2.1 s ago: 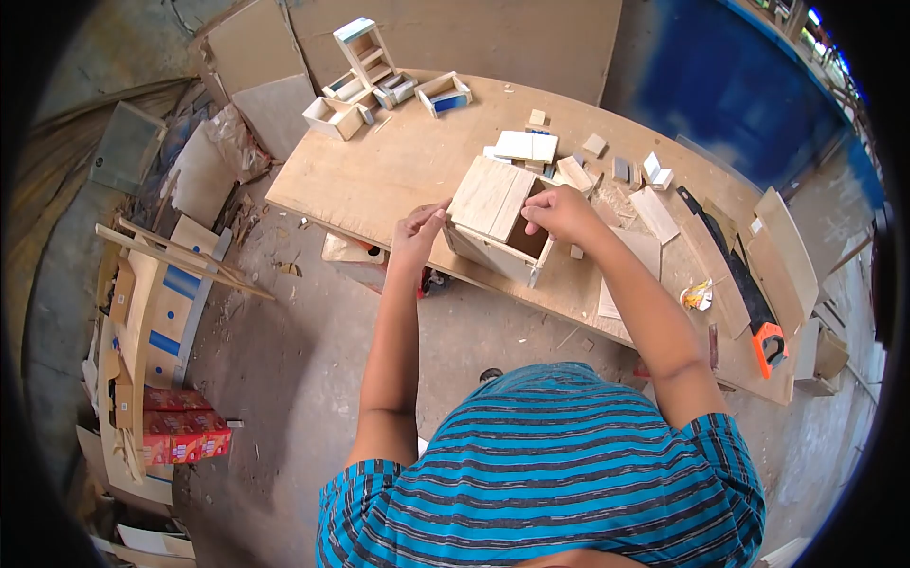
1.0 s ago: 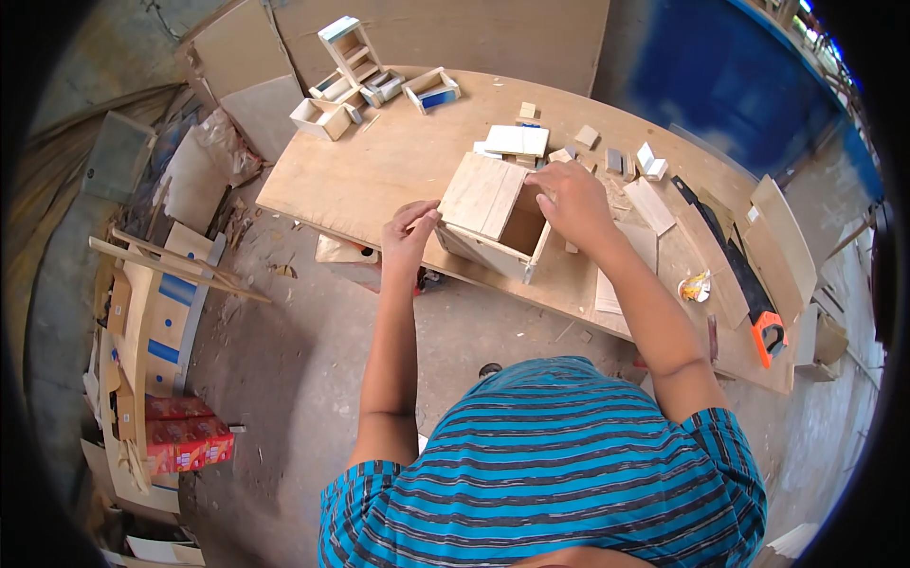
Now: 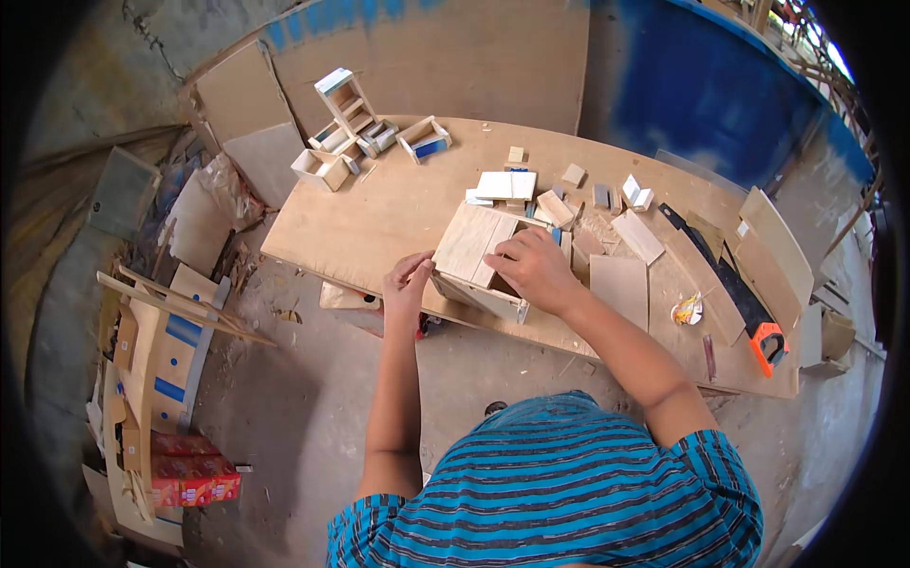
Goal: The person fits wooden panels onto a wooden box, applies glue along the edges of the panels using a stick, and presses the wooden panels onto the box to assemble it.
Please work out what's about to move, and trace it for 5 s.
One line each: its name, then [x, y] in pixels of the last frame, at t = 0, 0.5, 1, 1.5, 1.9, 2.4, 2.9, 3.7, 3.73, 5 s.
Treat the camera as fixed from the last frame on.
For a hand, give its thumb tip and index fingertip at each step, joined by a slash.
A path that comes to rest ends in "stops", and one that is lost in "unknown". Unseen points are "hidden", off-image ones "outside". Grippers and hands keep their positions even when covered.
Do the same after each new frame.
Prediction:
small slatted wooden panel: [473, 243] [474, 243] [532, 203] [536, 309] [502, 300] [715, 222] [750, 278] [658, 239] stops
left hand: [429, 263]/[430, 253] [425, 262]/[428, 253] [425, 264]/[434, 249] [504, 319]/[515, 316] [464, 322]/[481, 316] [514, 369]/[517, 366] [569, 362]/[575, 358] [594, 368]/[598, 366] [594, 368]/[598, 366] [600, 364]/[602, 361]
right hand: [505, 271]/[493, 262] [505, 271]/[490, 260] [575, 203]/[574, 192] [550, 288]/[548, 255] [547, 326]/[525, 301] [732, 214]/[735, 198] [769, 275]/[769, 268] [661, 223]/[648, 215] [659, 222]/[646, 214] [678, 319]/[670, 307]

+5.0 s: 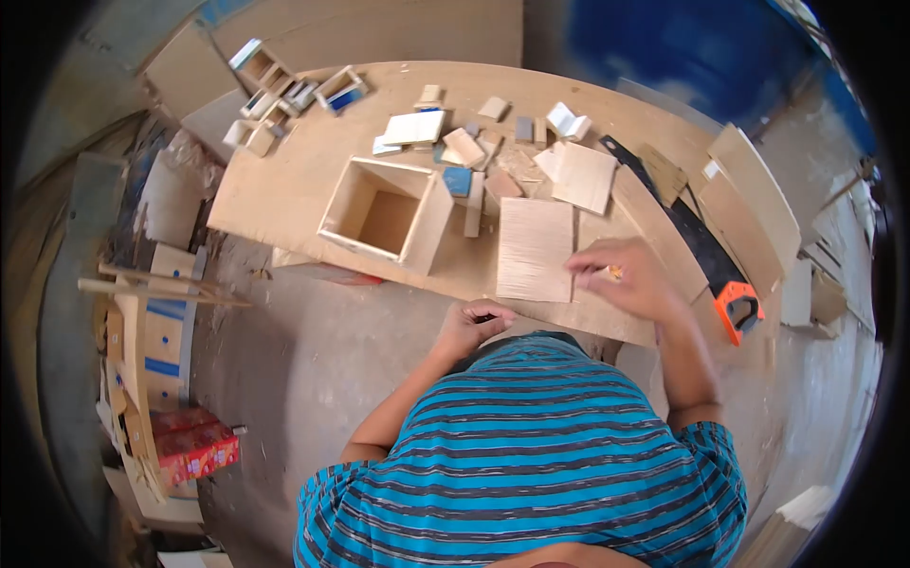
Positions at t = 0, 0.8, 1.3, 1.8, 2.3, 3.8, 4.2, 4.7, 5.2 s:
yellow and white glue cup: [611, 273] [611, 273] [611, 273] [631, 272] stops
glue-coated stick: [636, 251] [636, 251] [636, 251] [645, 264] [651, 266] [667, 251] [655, 255] [641, 273] [652, 270]
left hand: [505, 323]/[508, 320] [522, 277]/[528, 276] [522, 277]/[532, 252] [629, 305]/[649, 246] [634, 298]/[639, 263] [590, 301]/[603, 246] [589, 293]/[587, 230] [629, 297]/[637, 253] [633, 298]/[635, 257]
right hand: [578, 284]/[571, 267] [674, 293]/[676, 280] [662, 259]/[665, 247] [648, 263]/[649, 259] [661, 263]/[659, 262] [702, 242]/[695, 244] [683, 243]/[675, 249] [652, 269]/[651, 264] [675, 257]/[668, 264]

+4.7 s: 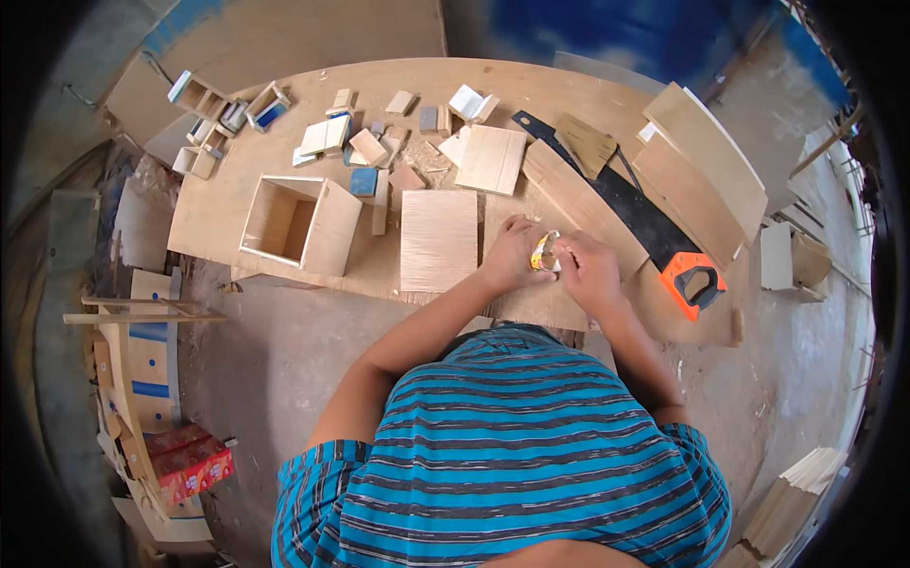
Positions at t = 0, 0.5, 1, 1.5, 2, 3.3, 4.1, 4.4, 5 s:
thin plywood panel: [439, 240] [439, 240] [439, 240] [439, 240] [431, 243] [255, 316] [228, 296] [253, 297] [285, 316]
glue-coated stick: [556, 253] [575, 249] [584, 246] [595, 214] [555, 189] [340, 225] [330, 207] [278, 231] [259, 237]
left hand: [549, 279]/[553, 231] [553, 280]/[550, 236] [553, 281]/[547, 227] [454, 266]/[409, 216] [419, 256]/[401, 228] [216, 347]/[249, 302] [188, 326]/[213, 282] [219, 325]/[244, 288] [251, 336]/[276, 304]
right hand: [559, 248]/[559, 243] [594, 232]/[587, 240] [619, 229]/[611, 232] [635, 205]/[623, 208] [603, 175]/[590, 176] [394, 215]/[381, 211] [372, 208]/[367, 201] [326, 220]/[317, 218] [292, 191]/[286, 197]

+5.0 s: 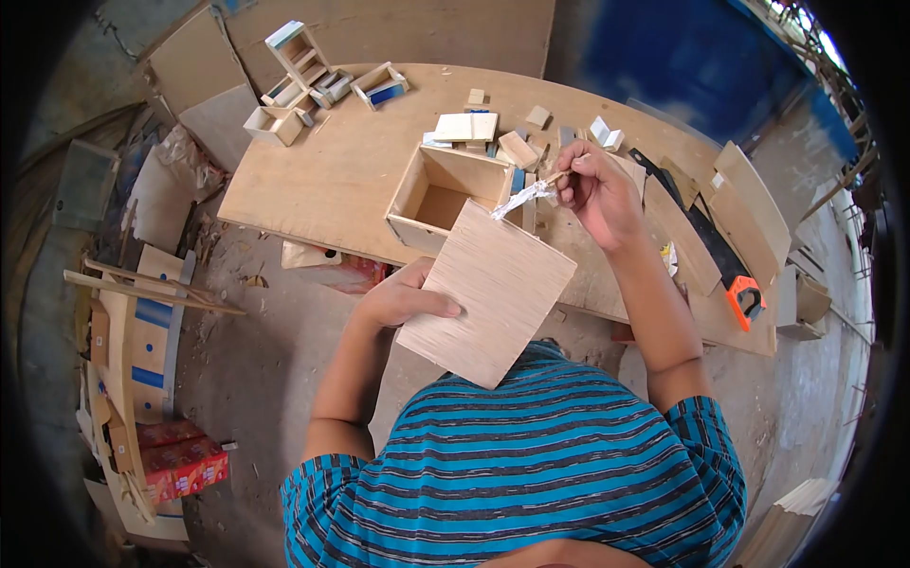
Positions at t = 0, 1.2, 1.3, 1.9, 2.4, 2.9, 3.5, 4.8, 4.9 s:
thin plywood panel: [488, 293] [499, 301] [499, 303] [493, 289] [498, 294] [546, 279] [604, 239] stops
glue-coated stick: [533, 192] [562, 220] [566, 223] [597, 232] [616, 240] [673, 251] [691, 260] stops
left hand: [454, 311]/[475, 279] [464, 321]/[487, 285] [465, 323]/[487, 289] [459, 320]/[474, 296] [469, 316]/[487, 278] [528, 298]/[540, 269] [601, 245]/[594, 226] [678, 276]/[683, 248] [677, 276]/[676, 250]
right hand: [577, 160]/[567, 163] [616, 198]/[606, 197] [619, 205]/[609, 204] [664, 222]/[650, 216] [668, 238]/[657, 233] [712, 262]/[707, 257] [699, 260]/[698, 258] [710, 255]/[704, 256] [715, 256]/[709, 257]

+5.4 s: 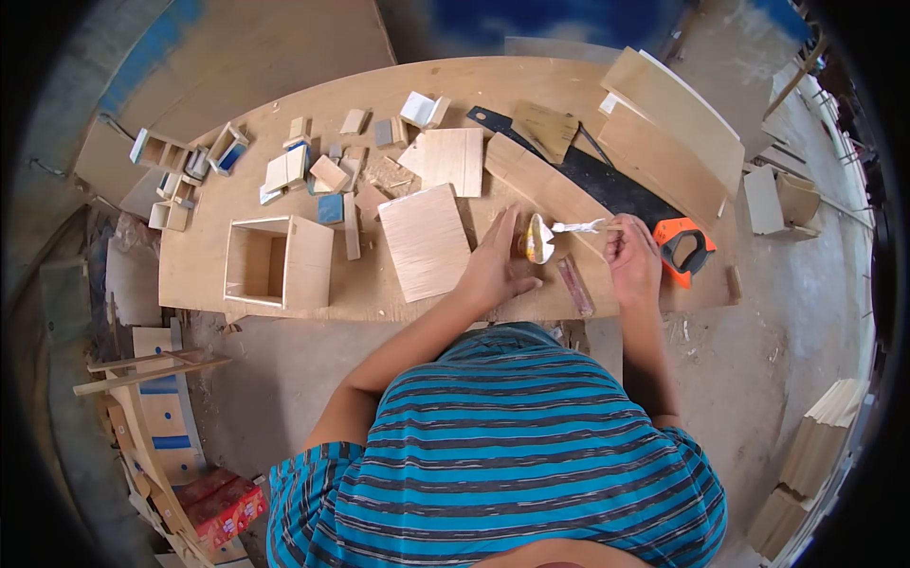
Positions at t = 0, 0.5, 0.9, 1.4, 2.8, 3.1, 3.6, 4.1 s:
thin plywood panel: [425, 241] [427, 242] [425, 250] [433, 274] [401, 269] [403, 269] [420, 276] [428, 291]
glue-coated stick: [586, 227] [530, 203] [505, 185] [442, 188] [507, 200] [503, 200] [471, 201] [450, 201]
left hand: [537, 282]/[519, 207] [422, 262]/[376, 220] [388, 249]/[388, 229] [385, 272]/[387, 249] [349, 268]/[357, 242] [347, 266]/[357, 242] [373, 275]/[378, 247] [381, 292]/[389, 264]
right hand: [630, 219]/[620, 217] [584, 200]/[568, 195] [557, 190]/[544, 179] [501, 175]/[483, 172] [568, 199]/[552, 192] [566, 199]/[550, 191] [537, 192]/[517, 186] [513, 188]/[493, 186]

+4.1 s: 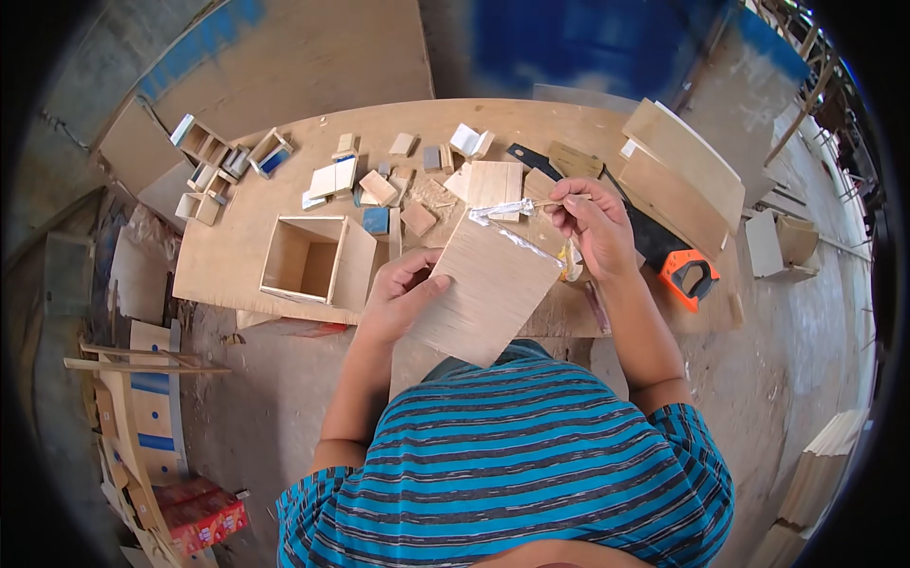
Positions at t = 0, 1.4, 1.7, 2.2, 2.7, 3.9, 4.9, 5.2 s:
thin plywood panel: [485, 288] [477, 273] [479, 272] [479, 272] [479, 272] [479, 275] [423, 223] [400, 211]
glue-coated stick: [519, 206] [596, 260] [589, 262] [584, 273] [594, 269] [546, 282] [554, 252] [553, 225]
left hand: [449, 281]/[455, 259] [451, 265]/[453, 253] [490, 279]/[473, 231] [581, 282]/[584, 225] [578, 287]/[576, 224] [473, 275]/[440, 238] [409, 251]/[426, 236] [415, 256]/[422, 238]
right hand: [570, 199]/[555, 197] [619, 254]/[616, 253] [592, 261]/[593, 256] [591, 269]/[592, 264] [626, 254]/[619, 260] [589, 270]/[575, 275] [606, 260]/[586, 252] [613, 247]/[593, 233]

